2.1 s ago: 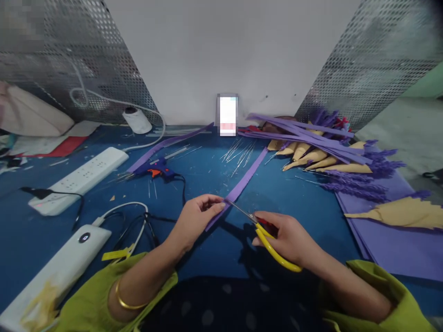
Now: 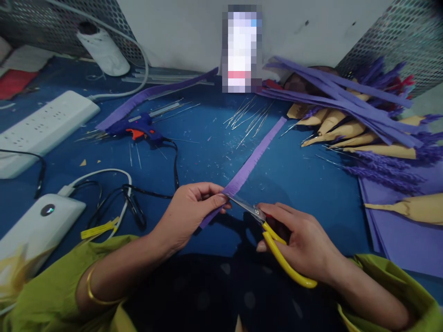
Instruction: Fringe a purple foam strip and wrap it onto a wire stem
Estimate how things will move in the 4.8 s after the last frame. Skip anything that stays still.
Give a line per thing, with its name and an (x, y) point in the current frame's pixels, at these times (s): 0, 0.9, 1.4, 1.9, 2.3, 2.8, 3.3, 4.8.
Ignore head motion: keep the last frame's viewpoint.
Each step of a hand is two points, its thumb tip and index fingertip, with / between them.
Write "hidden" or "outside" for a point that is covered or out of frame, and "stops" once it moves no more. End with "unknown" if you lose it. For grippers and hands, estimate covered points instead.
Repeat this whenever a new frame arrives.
left hand: (233, 195)/(232, 197) (234, 195)/(231, 198) (234, 198)/(232, 201) (232, 196)/(232, 199) (234, 198)/(234, 203) (233, 197)/(233, 204) (232, 197)/(230, 206) (231, 195)/(230, 199)
right hand: (256, 241)/(253, 211) (255, 239)/(254, 217) (254, 243)/(253, 215) (255, 241)/(252, 217) (254, 241)/(252, 217) (254, 240)/(251, 218) (250, 242)/(251, 224) (253, 244)/(250, 215)

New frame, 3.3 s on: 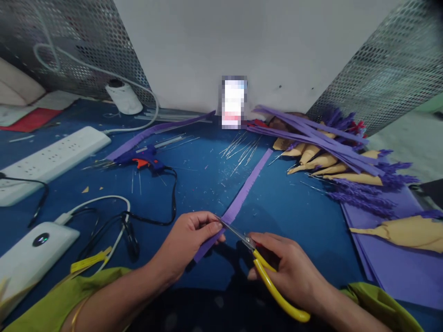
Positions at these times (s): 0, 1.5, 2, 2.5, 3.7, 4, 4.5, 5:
right hand: (245, 272)/(246, 253) (248, 274)/(245, 242) (248, 272)/(246, 248) (248, 273)/(248, 252) (249, 271)/(247, 253) (249, 272)/(246, 250) (249, 271)/(246, 240) (249, 272)/(247, 249)

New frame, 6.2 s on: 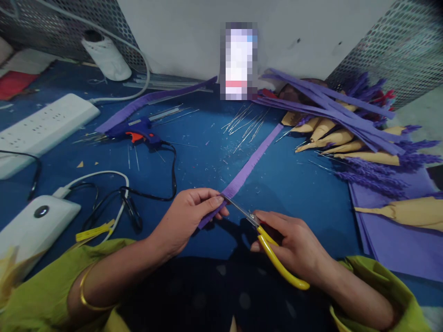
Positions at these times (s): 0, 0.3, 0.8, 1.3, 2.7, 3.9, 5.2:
right hand: (250, 243)/(250, 227) (250, 246)/(250, 229) (251, 244)/(249, 225) (250, 246)/(248, 218) (249, 246)/(249, 225) (252, 248)/(251, 234) (250, 248)/(249, 219)

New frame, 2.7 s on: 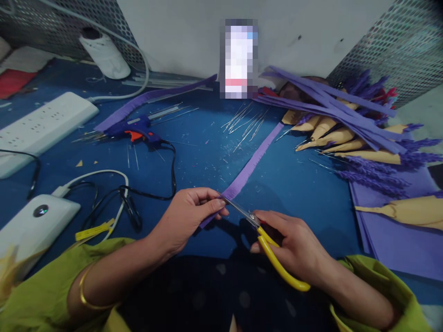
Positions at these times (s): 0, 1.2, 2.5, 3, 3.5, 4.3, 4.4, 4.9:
right hand: (249, 245)/(249, 224) (252, 247)/(251, 233) (250, 247)/(249, 218) (249, 249)/(247, 219) stops

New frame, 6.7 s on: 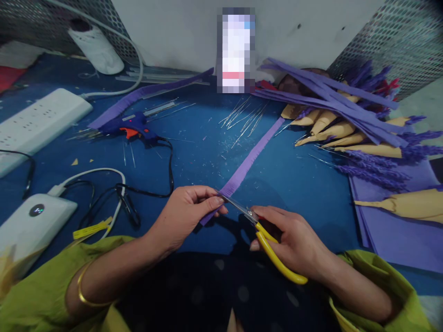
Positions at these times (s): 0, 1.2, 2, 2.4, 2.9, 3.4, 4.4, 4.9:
right hand: (248, 243)/(246, 215) (250, 241)/(246, 222) (249, 243)/(249, 216) (250, 241)/(249, 219) (249, 241)/(248, 217) (250, 241)/(249, 221) (249, 246)/(247, 228) (251, 243)/(248, 227)

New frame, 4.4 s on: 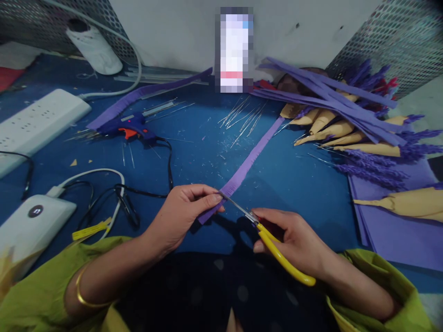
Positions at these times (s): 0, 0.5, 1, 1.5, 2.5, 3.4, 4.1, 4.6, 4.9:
right hand: (248, 246)/(246, 227) (251, 243)/(247, 227) (250, 242)/(247, 213) (249, 241)/(248, 218) (250, 241)/(248, 219) (250, 242)/(248, 214) (249, 241)/(247, 216) stops

